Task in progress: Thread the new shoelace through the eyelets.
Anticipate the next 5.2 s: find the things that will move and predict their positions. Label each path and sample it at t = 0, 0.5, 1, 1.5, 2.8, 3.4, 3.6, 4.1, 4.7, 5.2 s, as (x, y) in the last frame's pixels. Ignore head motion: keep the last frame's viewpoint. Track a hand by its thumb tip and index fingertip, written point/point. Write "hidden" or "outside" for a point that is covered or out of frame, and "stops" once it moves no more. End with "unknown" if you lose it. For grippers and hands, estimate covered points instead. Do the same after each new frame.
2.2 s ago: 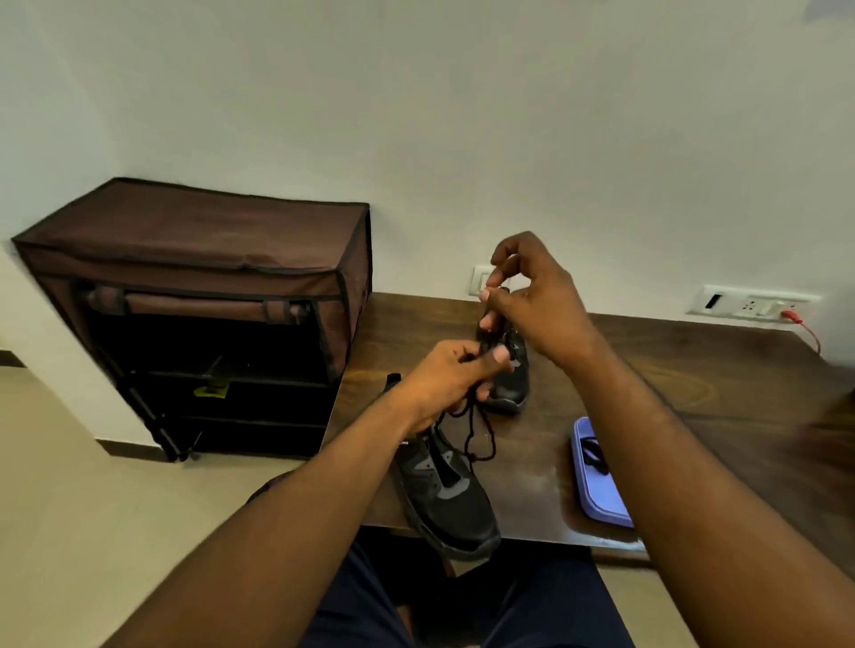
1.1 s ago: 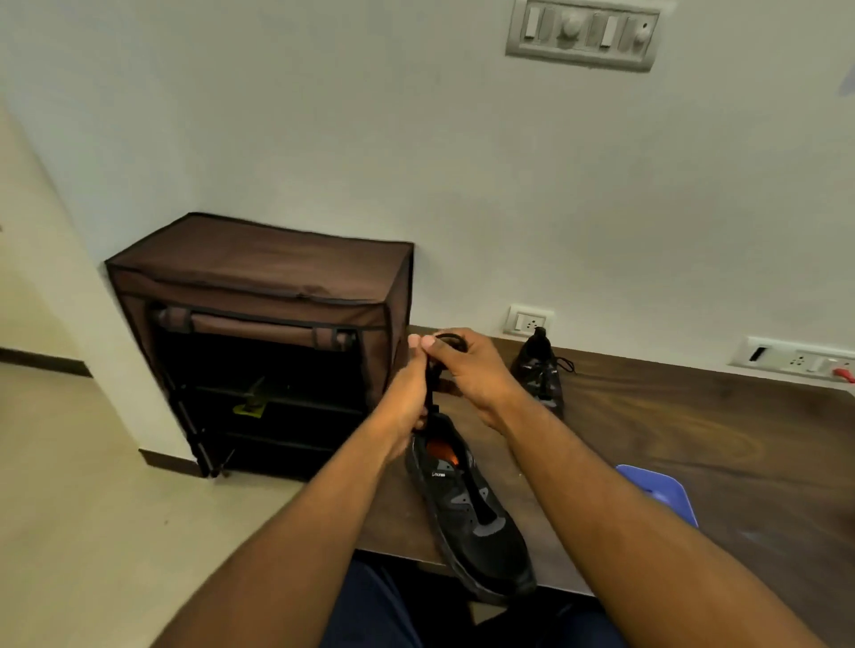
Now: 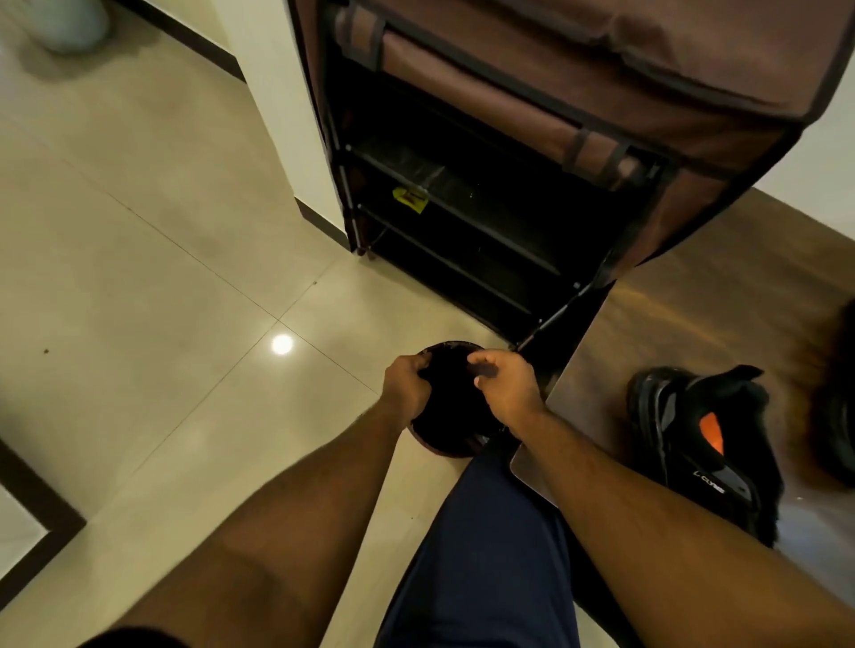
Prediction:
black sneaker with orange insole: (715, 448) (715, 448) (770, 568) outside outside stops
black shoelace: outside outside outside outside (700, 615) outside outside outside outside outside
left hand: (419, 387)/(432, 367) (537, 369)/(548, 336) (836, 561)/(812, 455) outside (596, 491)/(633, 523) outside outside outside outside outside
right hand: (482, 382)/(467, 358) (578, 377)/(569, 347) outside outside outside outside outside outside outside outside

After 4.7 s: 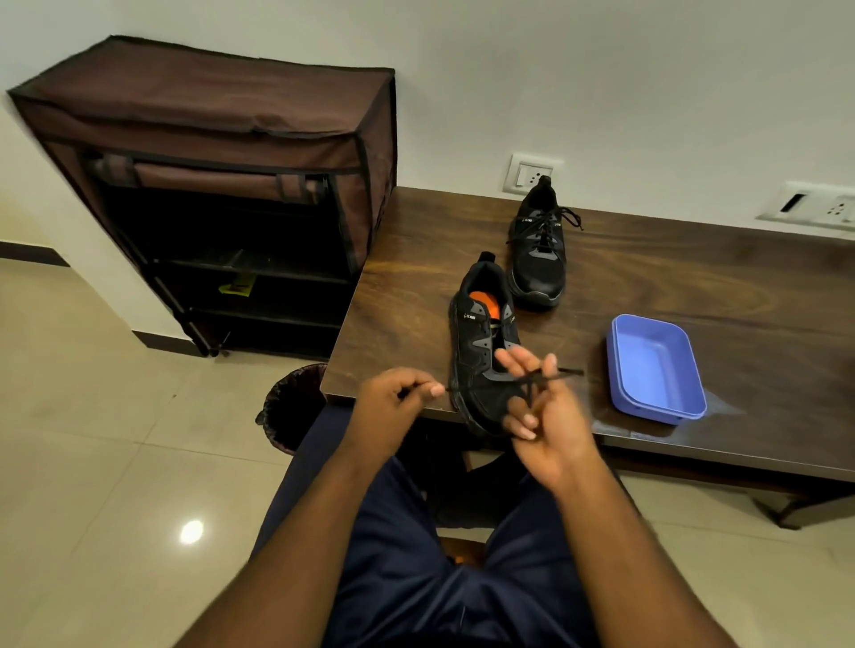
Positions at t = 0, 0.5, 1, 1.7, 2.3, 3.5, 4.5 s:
black sneaker with orange insole: (484, 347) (484, 347) (484, 347) (499, 339) (506, 338) (500, 340) (497, 352)
black shoelace: (474, 385) (469, 411) (463, 402) (393, 404) (540, 371) (514, 376) (475, 346)
left hand: (436, 386)/(439, 388) (460, 379)/(457, 381) (370, 365)/(360, 347) (509, 357)/(523, 370) (517, 380)/(505, 363) (509, 386)/(503, 364) (409, 316)/(422, 307)
right hand: (540, 359)/(509, 358) (454, 387)/(447, 416) (524, 417)/(522, 359) (504, 388)/(508, 365) (543, 371)/(544, 363) (517, 376)/(519, 365) (506, 380)/(507, 371)

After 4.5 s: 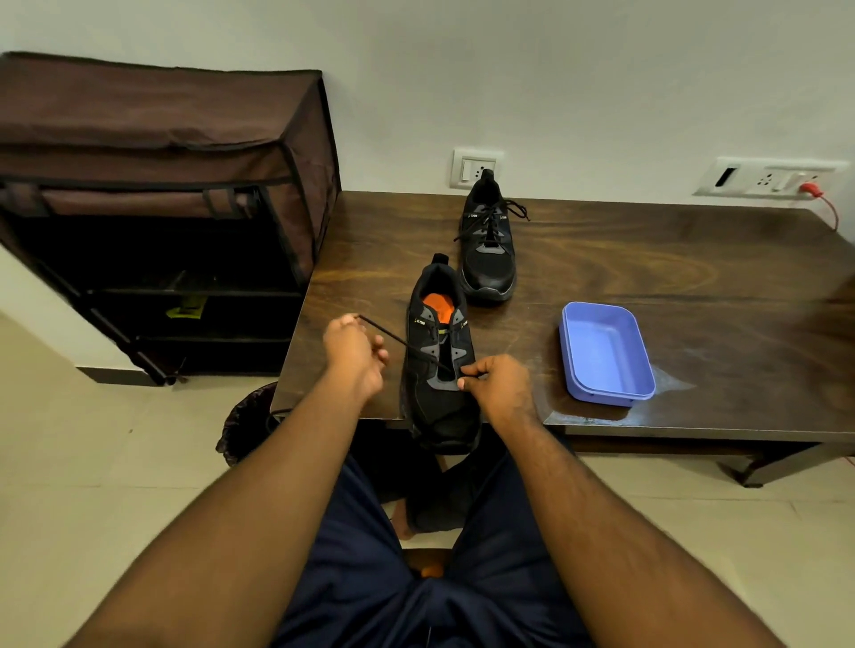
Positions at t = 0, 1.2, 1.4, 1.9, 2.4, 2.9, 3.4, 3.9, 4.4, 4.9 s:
black shoelace: (421, 353) (421, 287) (408, 232) (399, 261) (395, 293) (400, 327) (396, 334) (379, 384) (387, 360) (361, 332)
left hand: (353, 328)/(365, 317) (394, 191)/(390, 199) (374, 102)/(368, 110) (417, 298)/(410, 312) (418, 319)/(418, 326) (417, 421)/(412, 432) (393, 337)/(403, 352) (313, 315)/(333, 311) (375, 350)/(380, 385) (318, 321)/(312, 308)
right hand: (459, 382)/(459, 373) (459, 375)/(459, 382) (460, 378)/(462, 391) (461, 379)/(456, 382) (449, 374)/(458, 388) (464, 390)/(444, 367) (443, 412)/(447, 416) (422, 434)/(435, 452) (401, 378)/(389, 372) (448, 348)/(435, 339)

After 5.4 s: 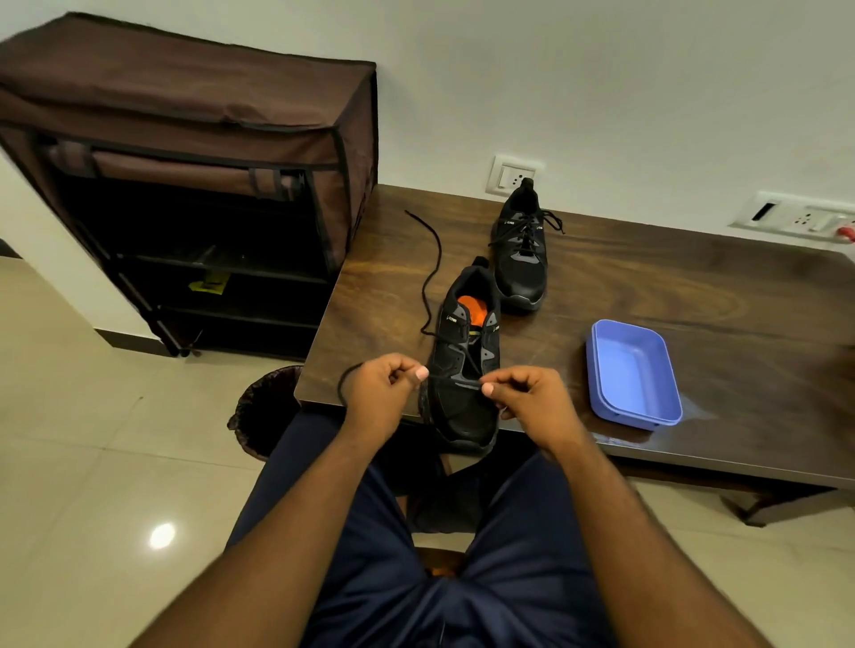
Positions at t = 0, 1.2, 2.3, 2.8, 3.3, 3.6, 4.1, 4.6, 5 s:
black sneaker with orange insole: (464, 361) (448, 355) (446, 358) (450, 359) (455, 370) (457, 370) (457, 372) (454, 369) (454, 380)
black shoelace: (441, 374) (435, 371) (432, 361) (437, 362) (438, 362) (446, 366) (444, 365) (444, 357) (446, 346)
left hand: (422, 371)/(424, 376) (433, 375)/(438, 368) (434, 382)/(428, 375) (434, 383)/(437, 388) (450, 392)/(445, 328) (459, 383)/(437, 303) (443, 359)/(433, 341) (454, 366)/(435, 358) (452, 370)/(438, 372)
right hand: (485, 390)/(480, 382) (444, 387)/(447, 390) (444, 390)/(441, 402) (448, 392)/(441, 403) (463, 393)/(450, 387) (460, 397)/(452, 398) (457, 395)/(455, 396) (463, 387)/(464, 397) (482, 335)/(477, 323)

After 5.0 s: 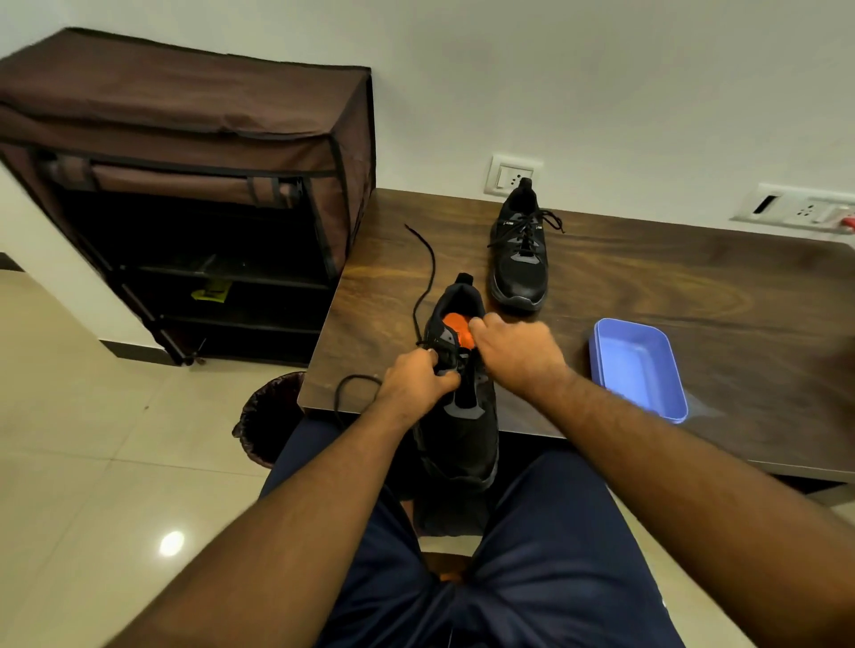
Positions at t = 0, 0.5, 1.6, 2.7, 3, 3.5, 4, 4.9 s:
black shoelace: (448, 350) (449, 349) (459, 359) (462, 383) (467, 401) (465, 406) (461, 407) (457, 387)
left hand: (454, 373)/(440, 376) (456, 371)/(443, 371) (452, 370)/(440, 370) (460, 385)/(470, 365) (423, 413)/(421, 371) (447, 406)/(454, 409) (461, 411)/(465, 411) (450, 379)/(457, 378)
right hand: (483, 338)/(478, 326) (504, 318)/(505, 268) (473, 370)/(461, 355) (473, 395)/(466, 393) (535, 393)/(530, 394) (483, 411)/(481, 406) (471, 415)/(473, 399) (463, 387)/(477, 398)

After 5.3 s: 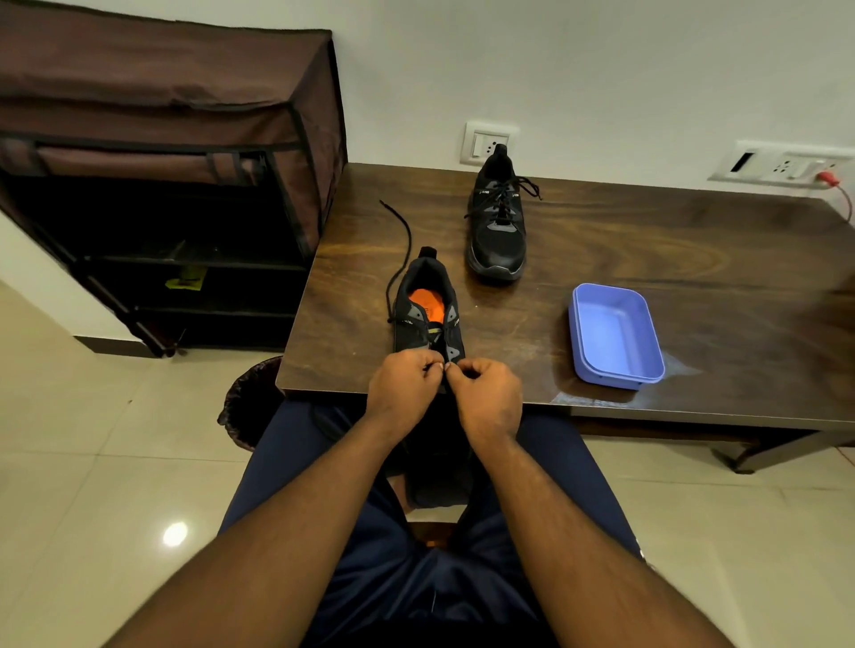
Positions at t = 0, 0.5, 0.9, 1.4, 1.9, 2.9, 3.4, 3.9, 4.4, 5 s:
black shoelace: (441, 361) (436, 349) (436, 349) (437, 355) (440, 354) (444, 347) (477, 330) (456, 329) (460, 315) (445, 325)
left hand: (439, 361)/(449, 368) (441, 367)/(451, 369) (435, 362)/(446, 358) (443, 367)/(451, 364) (442, 366)/(450, 373) (461, 382)/(429, 343) (463, 384)/(432, 346) (460, 385)/(432, 346) (413, 340)/(409, 306) (382, 344)/(377, 355)
right hand: (449, 360)/(448, 372) (465, 378)/(461, 358) (443, 361)/(452, 356) (451, 363)/(456, 359) (448, 366)/(451, 358) (517, 294)/(500, 316) (573, 207)/(571, 213) (458, 333)/(458, 340) (445, 347)/(487, 316) (434, 380)/(453, 341)

